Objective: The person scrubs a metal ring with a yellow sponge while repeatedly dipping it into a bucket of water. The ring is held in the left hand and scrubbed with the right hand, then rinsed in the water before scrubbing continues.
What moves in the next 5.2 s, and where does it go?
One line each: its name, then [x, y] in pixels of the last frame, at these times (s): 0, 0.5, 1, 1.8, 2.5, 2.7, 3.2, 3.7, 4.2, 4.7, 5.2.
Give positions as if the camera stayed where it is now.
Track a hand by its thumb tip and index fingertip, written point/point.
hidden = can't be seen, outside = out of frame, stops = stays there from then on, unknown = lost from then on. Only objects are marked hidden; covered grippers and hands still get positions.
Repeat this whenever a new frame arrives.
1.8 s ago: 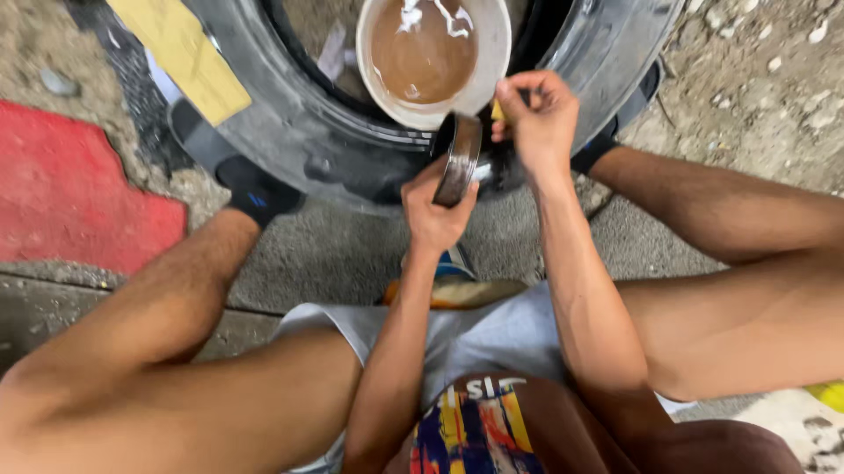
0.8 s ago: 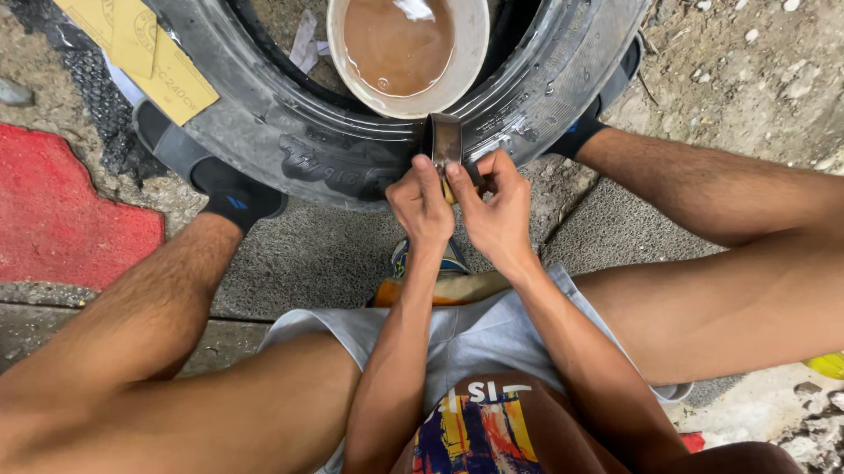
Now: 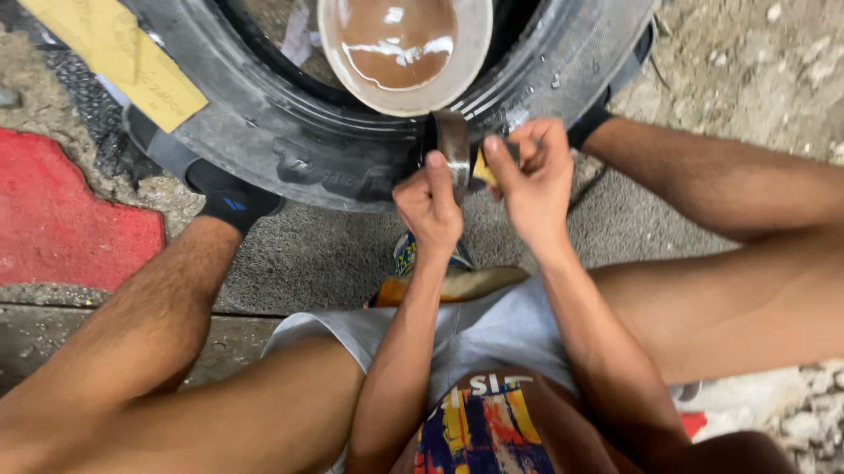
small yellow and black sanding pad: [491, 162] [485, 130] [505, 140] [494, 156] [495, 161] [497, 156] [500, 168] [487, 178] [490, 177] [483, 148] [490, 133]
left hand: [433, 154]/[446, 192] [443, 148]/[455, 188] [441, 151]/[446, 178] [437, 153]/[458, 171] [438, 151]/[458, 171] [437, 152]/[459, 171] [436, 152]/[460, 169] [438, 152]/[459, 169] [439, 155]/[454, 176] stops
right hand: [492, 152]/[509, 154] [493, 162]/[494, 118] [498, 153]/[507, 149] [480, 171]/[492, 139] [479, 177]/[487, 148] [484, 172]/[498, 144] [498, 168]/[507, 164] [466, 182]/[481, 161] [463, 168]/[473, 165] [463, 157]/[469, 155] [471, 135]/[473, 134]

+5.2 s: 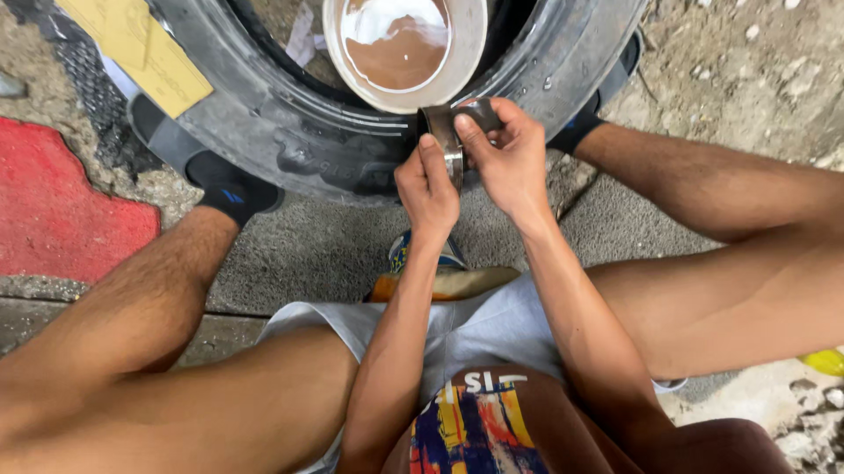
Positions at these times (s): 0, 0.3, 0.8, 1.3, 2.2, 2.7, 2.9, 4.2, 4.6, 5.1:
dark metal ring: [442, 142] [438, 137] [438, 138] [439, 133] [437, 139] [438, 131] [440, 136] [436, 126] stops
small yellow and black sanding pad: [480, 116] [479, 130] [472, 116] [478, 159] [469, 123] [469, 155] [467, 120] [462, 139] [460, 152] [472, 164]
right hand: [461, 117]/[464, 117] [463, 132]/[466, 133] [455, 130]/[460, 132] [454, 153]/[457, 147] [452, 133]/[461, 136] [450, 142]/[463, 144] [452, 140]/[465, 145] [447, 141]/[460, 147] [443, 141]/[456, 147] [446, 159]/[462, 169]

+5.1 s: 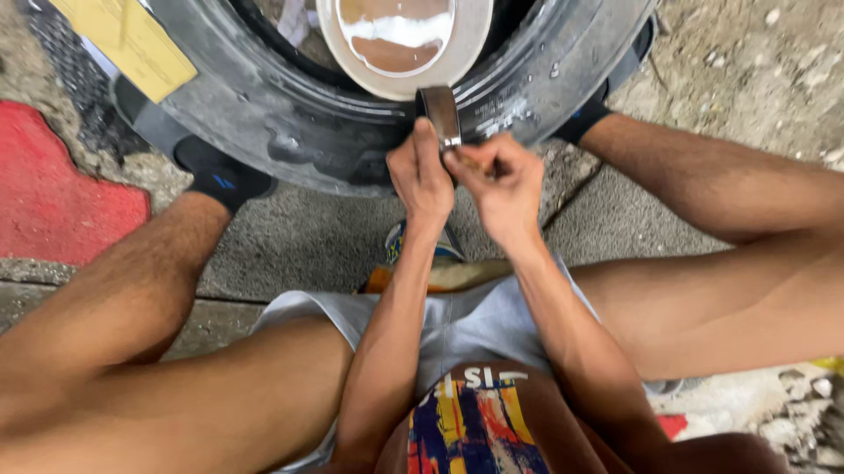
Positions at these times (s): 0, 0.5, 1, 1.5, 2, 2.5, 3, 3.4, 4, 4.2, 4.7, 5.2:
small yellow and black sanding pad: [475, 162] [476, 156] [506, 134] [470, 138] [466, 127] [460, 152] [471, 152] [469, 151] [481, 91] [491, 93] [464, 96] [461, 102]
left hand: [418, 122]/[433, 153] [415, 118]/[430, 151] [415, 116]/[444, 148] [416, 109]/[447, 134] [422, 115]/[447, 145] [380, 137]/[455, 133] [385, 139]/[446, 137] [387, 129]/[450, 135] [402, 131]/[461, 123] [397, 134]/[459, 125] [477, 152]/[460, 150] [476, 151]/[454, 156]
right hand: [449, 156]/[465, 167] [452, 160]/[473, 172] [486, 131]/[489, 131] [452, 136]/[463, 138] [453, 133]/[463, 136] [435, 137]/[448, 132] [434, 144]/[451, 141] [435, 144]/[453, 143] [451, 80]/[464, 86] [474, 92]/[478, 91] [442, 99]/[451, 102] [434, 107]/[451, 114]

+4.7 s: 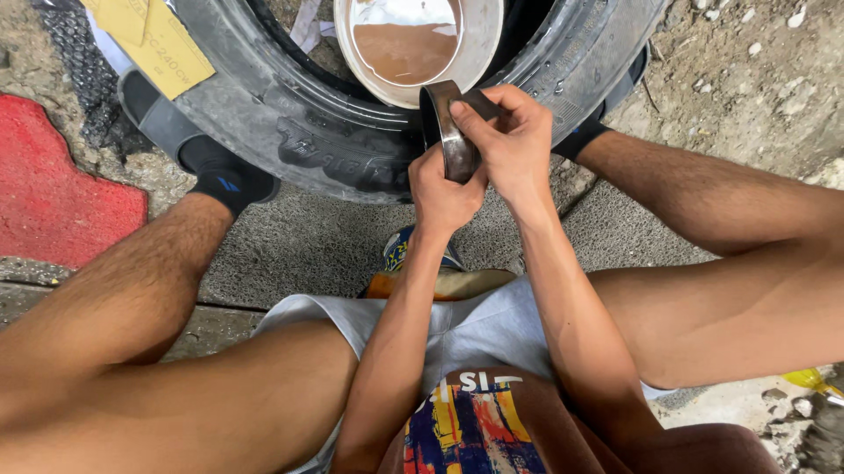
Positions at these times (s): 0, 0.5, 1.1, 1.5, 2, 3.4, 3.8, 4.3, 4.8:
dark metal ring: [448, 129] [447, 132] [446, 125] [448, 134] [455, 132] [461, 152] stops
small yellow and black sanding pad: [480, 105] [478, 111] [483, 136] [478, 123] [488, 90] [505, 130] [497, 134] [492, 126] [491, 116]
left hand: [489, 159]/[473, 156] [489, 158]/[468, 162] [485, 162]/[467, 164] [483, 164]/[467, 168] [482, 166]/[473, 166] [496, 176]/[480, 181] stops
right hand: [459, 107]/[467, 111] [452, 114]/[467, 121] [451, 125]/[467, 128] [449, 122]/[467, 123] [459, 81]/[481, 84] [464, 128]/[482, 131] [462, 122]/[477, 126] [454, 125]/[466, 129] [460, 113]/[471, 119]

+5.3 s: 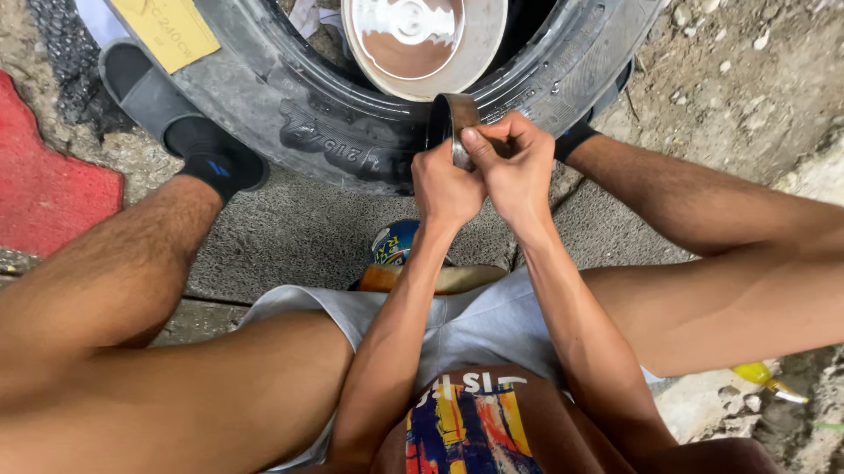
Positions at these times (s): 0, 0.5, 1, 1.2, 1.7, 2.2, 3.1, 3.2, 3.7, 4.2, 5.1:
dark metal ring: [452, 126] [461, 134] [456, 126] [456, 128] [460, 132] [462, 133] [463, 133] [458, 120] [469, 130] [465, 118] [460, 127]
small yellow and black sanding pad: [498, 145] [502, 105] [499, 140] [490, 97] [491, 87] [507, 107] [509, 106] [505, 140] [459, 39] hidden hidden
left hand: [489, 153]/[477, 156] [491, 151]/[481, 153] [491, 147]/[479, 147] [489, 150]/[480, 150] [486, 155]/[477, 161] [492, 158]/[481, 161] [497, 158]/[488, 160] [494, 149]/[483, 152] [495, 150]/[482, 161] [493, 137]/[483, 145] [492, 148]/[482, 148]
right hand: [464, 114]/[475, 122] [475, 109]/[484, 121] [470, 113]/[482, 124] [466, 92]/[480, 105] [462, 81]/[476, 89] [473, 101]/[485, 112] [476, 93]/[490, 106] [473, 119]/[488, 129] [436, 48]/[450, 44] [404, 20]/[398, 10] [496, 131]/[473, 123]

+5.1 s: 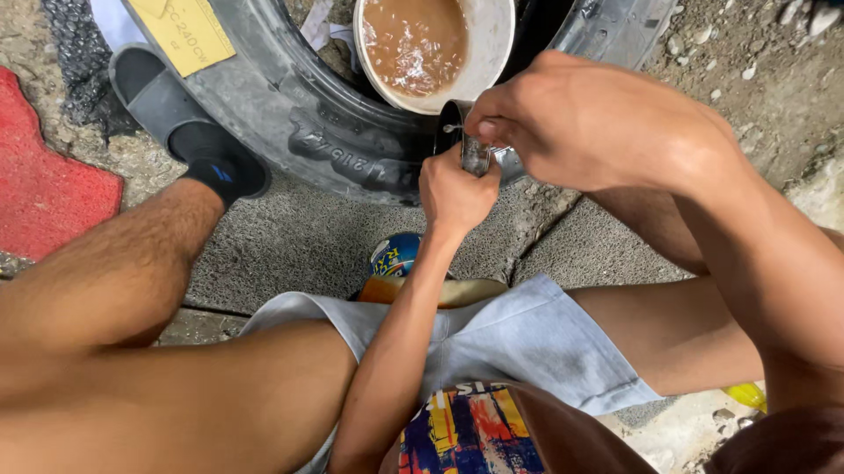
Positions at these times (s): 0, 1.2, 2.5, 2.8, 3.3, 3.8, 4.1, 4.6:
dark metal ring: [462, 137] [467, 147] [468, 141] [485, 150] [481, 150] [475, 155] [478, 162] [493, 147]
small yellow and black sanding pad: hidden [506, 139] [516, 161] [528, 115] [509, 121] [502, 126] [500, 121] [526, 108]
left hand: [493, 158]/[483, 158] [492, 177]/[481, 179] [489, 169]/[476, 176] [500, 176]/[489, 176] [497, 168]/[475, 170] [486, 175]/[472, 176] [491, 176]/[481, 172] [506, 170]/[494, 163]
right hand: [502, 137]/[479, 130] [479, 132]/[483, 124] [488, 147]/[494, 142] [500, 98]/[502, 99] [483, 112]/[483, 116] [475, 118]/[483, 126] [475, 108]/[484, 118] [506, 95]/[507, 95]

